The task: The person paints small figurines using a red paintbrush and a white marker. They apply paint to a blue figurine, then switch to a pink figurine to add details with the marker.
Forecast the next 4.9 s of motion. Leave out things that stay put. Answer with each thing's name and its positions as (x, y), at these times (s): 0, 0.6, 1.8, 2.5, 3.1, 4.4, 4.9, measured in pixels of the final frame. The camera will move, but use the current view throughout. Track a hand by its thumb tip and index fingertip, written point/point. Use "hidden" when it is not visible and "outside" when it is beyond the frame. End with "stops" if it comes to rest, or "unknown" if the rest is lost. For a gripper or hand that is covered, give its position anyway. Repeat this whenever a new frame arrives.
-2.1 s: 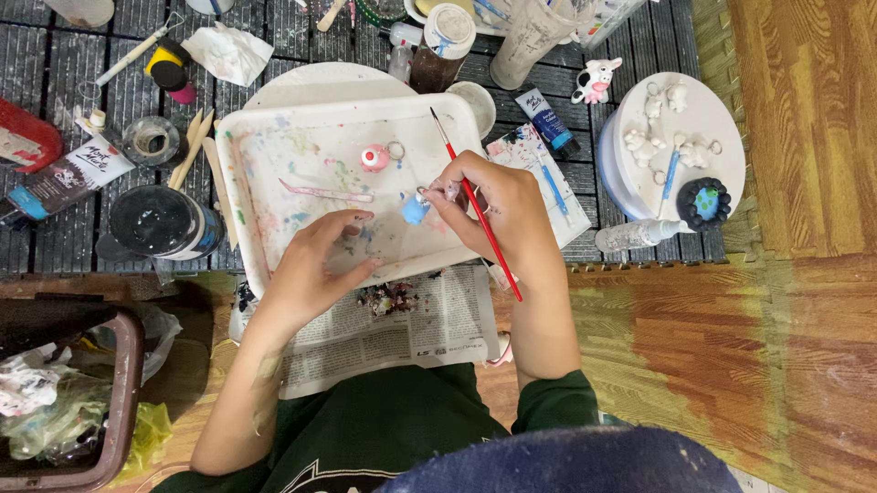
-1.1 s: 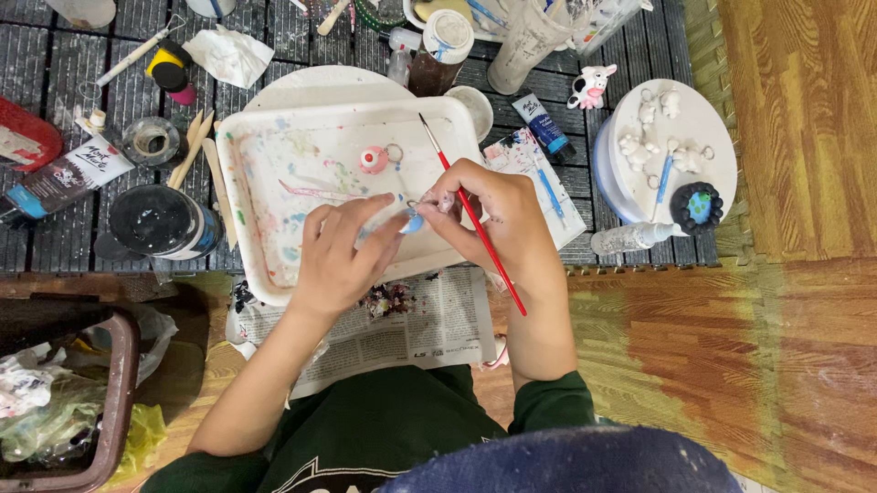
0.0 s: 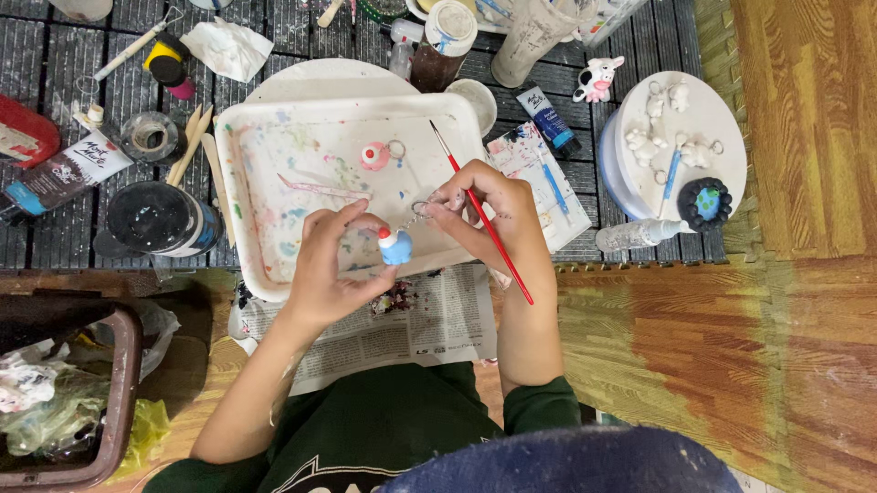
blue figurine keychain with red and white top: (393, 245) (388, 242) (403, 242) (405, 245) (409, 243) (433, 224) (460, 249)
red paintbrush: (482, 215) (462, 243) (461, 245) (461, 246) (462, 245) (467, 236) (493, 265)
left hand: (392, 269)/(364, 201) (392, 266)/(360, 199) (400, 270)/(383, 210) (401, 271)/(386, 215) (403, 261)/(385, 221) (331, 241)/(343, 237) (439, 282)/(436, 245)
right hand: (429, 210)/(449, 206) (414, 261)/(442, 236) (420, 246)/(439, 234) (423, 248)/(440, 238) (426, 241)/(438, 236) (455, 223)/(436, 223) (482, 249)/(473, 246)

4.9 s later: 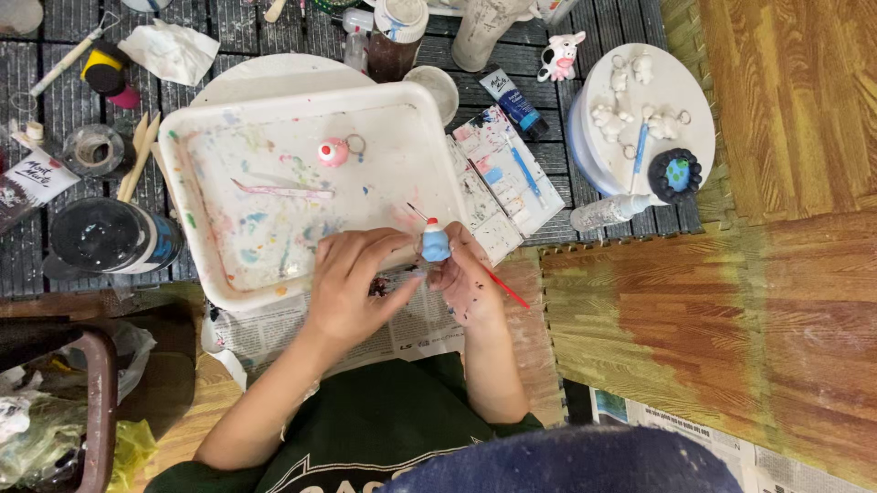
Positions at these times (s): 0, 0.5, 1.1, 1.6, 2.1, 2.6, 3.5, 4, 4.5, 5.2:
blue figurine keychain with red and white top: (434, 242) (401, 262) (381, 258) (374, 262) (409, 244) (426, 232) (388, 224) (394, 214) (391, 216) (363, 235)
red paintbrush: (469, 256) (455, 268) (438, 267) (430, 272) (456, 257) (468, 250) (439, 233) (443, 226) (440, 228) (419, 246)
left hand: (412, 279)/(403, 242) (401, 300)/(391, 241) (398, 283)/(366, 233) (391, 287)/(337, 242) (355, 289)/(286, 258) (213, 311)/(187, 298) (203, 89)/(178, 72) (202, 103)/(196, 96) (194, 102)/(194, 100) (323, 292)/(288, 208)
right hand: (457, 241)/(447, 239) (412, 268)/(436, 259) (398, 261)/(417, 257) (389, 266)/(410, 261) (427, 247)/(438, 246) (442, 238)/(451, 235) (404, 228)/(420, 222) (408, 218)/(424, 214) (404, 220)/(421, 215) (379, 239)/(395, 235)

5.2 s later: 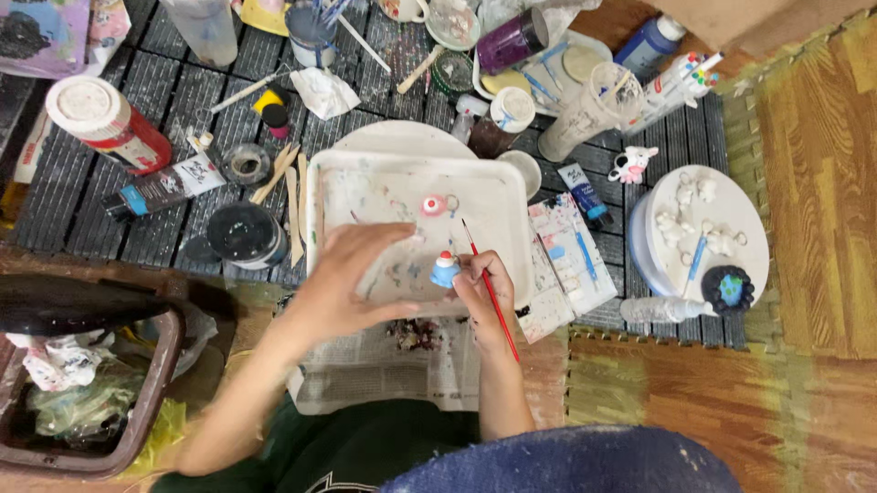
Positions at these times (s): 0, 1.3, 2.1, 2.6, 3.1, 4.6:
blue figurine keychain with red and white top: (444, 270) (418, 300) (428, 299) (429, 300) (430, 298) (432, 281)
red paintbrush: (491, 290) (472, 323) (477, 388) (478, 392) (479, 389) (484, 368)
left hand: (413, 310)/(410, 234) (428, 310)/(414, 279) (432, 307)/(419, 278) (422, 307)/(419, 282) (434, 311)/(421, 282) (438, 294)/(424, 266)
right hand: (457, 277)/(471, 276) (435, 307)/(449, 299) (446, 357)/(453, 349) (444, 352)/(451, 342) (445, 346)/(448, 335) (448, 325)/(457, 324)

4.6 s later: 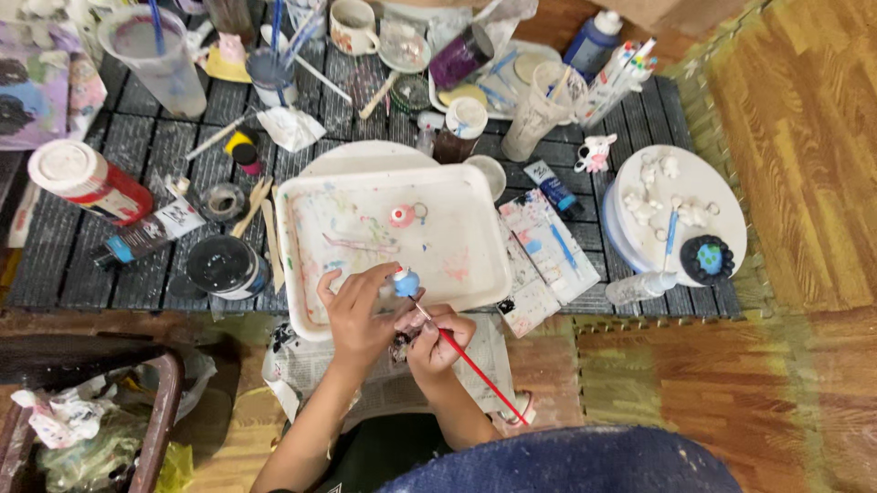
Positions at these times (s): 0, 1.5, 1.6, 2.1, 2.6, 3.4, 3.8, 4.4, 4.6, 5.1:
red paintbrush: (470, 362) (476, 365) (476, 365) (476, 366) (476, 366) (494, 367) (490, 367) stops
right hand: (429, 324)/(439, 321) (433, 326)/(435, 314) (432, 327)/(434, 314) (432, 326)/(435, 314) (433, 326)/(435, 314) (455, 339)/(454, 326) (445, 333)/(447, 322) stops

